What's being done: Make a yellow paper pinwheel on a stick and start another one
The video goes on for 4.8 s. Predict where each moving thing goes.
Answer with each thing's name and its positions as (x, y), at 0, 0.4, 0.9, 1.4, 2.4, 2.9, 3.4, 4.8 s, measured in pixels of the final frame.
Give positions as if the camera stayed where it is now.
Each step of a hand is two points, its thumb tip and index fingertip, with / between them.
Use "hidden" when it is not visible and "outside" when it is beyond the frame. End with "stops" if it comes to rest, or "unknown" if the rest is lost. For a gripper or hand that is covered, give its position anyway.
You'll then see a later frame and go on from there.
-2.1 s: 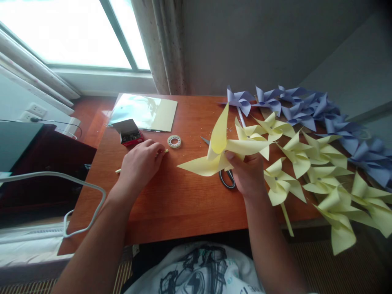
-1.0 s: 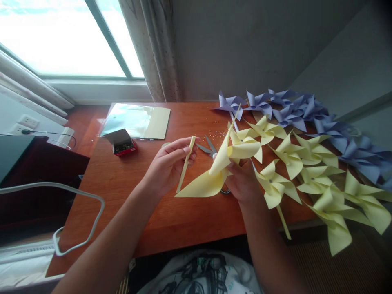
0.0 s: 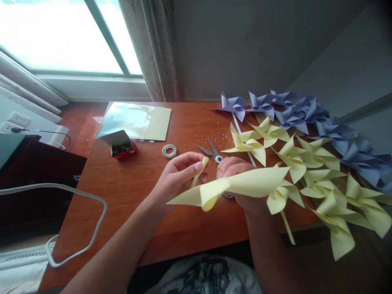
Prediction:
yellow paper pinwheel head: (225, 186) (216, 207) (215, 206) (214, 203) stops
yellow rolled paper stick: (198, 175) (209, 181) (210, 186) stops
left hand: (207, 166)/(205, 165) (211, 179)/(212, 182) (212, 186)/(214, 188) (212, 184)/(213, 186) (210, 183)/(210, 185) (210, 187)/(209, 186) (211, 190)/(211, 188) (212, 186)/(211, 188)
right hand: (222, 184)/(226, 181) (219, 199)/(213, 196) (220, 199)/(212, 194) (221, 192)/(213, 194) (219, 189)/(213, 192) (214, 192)/(213, 194) (219, 191)/(213, 194) (218, 193)/(212, 194)

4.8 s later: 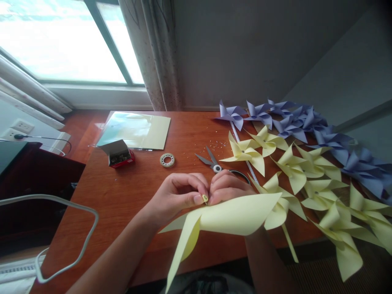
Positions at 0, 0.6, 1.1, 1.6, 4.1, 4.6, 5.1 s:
yellow paper pinwheel head: (207, 219) (206, 221) (207, 219) (207, 217) hidden hidden (204, 179)
yellow rolled paper stick: (204, 199) (204, 202) (205, 207) (206, 203) (214, 201) (214, 202) (200, 190)
left hand: (208, 201)/(207, 203) (207, 206)/(206, 206) (208, 212)/(208, 209) (207, 203)/(207, 205) (209, 202)/(214, 197) (210, 201)/(214, 198) (203, 186)/(203, 183)

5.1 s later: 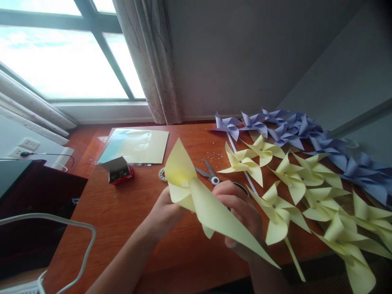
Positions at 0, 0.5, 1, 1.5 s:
yellow paper pinwheel head: (199, 196) (172, 160) (190, 147) (191, 146)
yellow rolled paper stick: (196, 207) (184, 197) (194, 183) (195, 182)
left hand: (199, 203)/(200, 199) (183, 182)/(182, 178) (175, 181)/(172, 176) (182, 191)/(175, 170)
right hand: (223, 225)/(209, 205) (192, 203)/(189, 212) (193, 199)/(190, 202) (194, 196)/(190, 196)

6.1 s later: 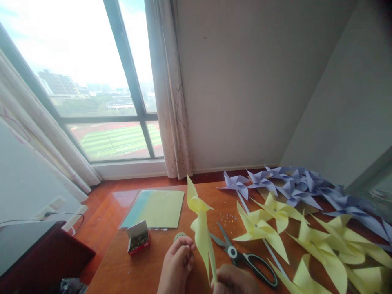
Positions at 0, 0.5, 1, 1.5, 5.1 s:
left hand: (195, 248)/(191, 245) (194, 249)/(190, 248) (190, 252)/(186, 237) (198, 254)/(196, 242) unknown

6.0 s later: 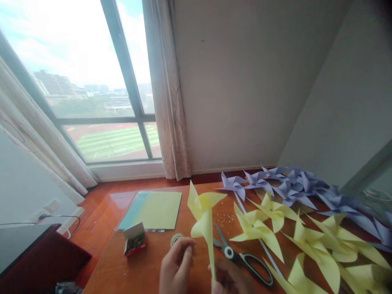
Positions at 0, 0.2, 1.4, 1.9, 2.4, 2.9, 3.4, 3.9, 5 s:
yellow paper pinwheel head: hidden hidden (184, 237) (183, 248) (201, 255) (206, 260) (202, 253) (192, 250) (200, 225)
yellow rolled paper stick: hidden hidden (201, 263) (198, 262) (201, 276) (204, 271) (206, 267) (199, 262) (201, 284)
left hand: (196, 245)/(196, 249) (177, 242)/(178, 238) (186, 250)/(183, 243) (189, 256)/(187, 246) (201, 272)/(199, 259) (201, 277)/(200, 268) (199, 270)/(197, 260) (191, 261)/(187, 252) (174, 261)/(186, 236)

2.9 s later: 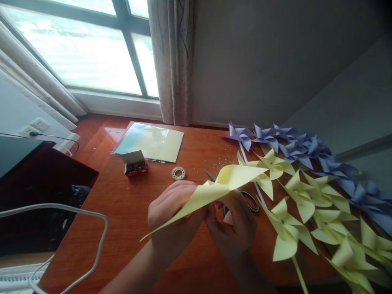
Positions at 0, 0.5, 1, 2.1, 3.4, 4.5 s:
yellow paper pinwheel head: (211, 189) (206, 184) (194, 180) (204, 161) (214, 140) (214, 141)
yellow rolled paper stick: (207, 198) (210, 195) (200, 190) (200, 205) (210, 184) (210, 184)
left hand: (204, 201)/(205, 195) (202, 196)/(200, 189) (193, 188)/(189, 181) (178, 187)/(192, 167) (217, 195)/(210, 209) (204, 198)/(206, 204)
right hand: (211, 201)/(210, 198) (211, 198)/(209, 196) (201, 198)/(199, 195) (205, 192)/(197, 198) (214, 189)/(211, 190) (212, 191)/(207, 193)

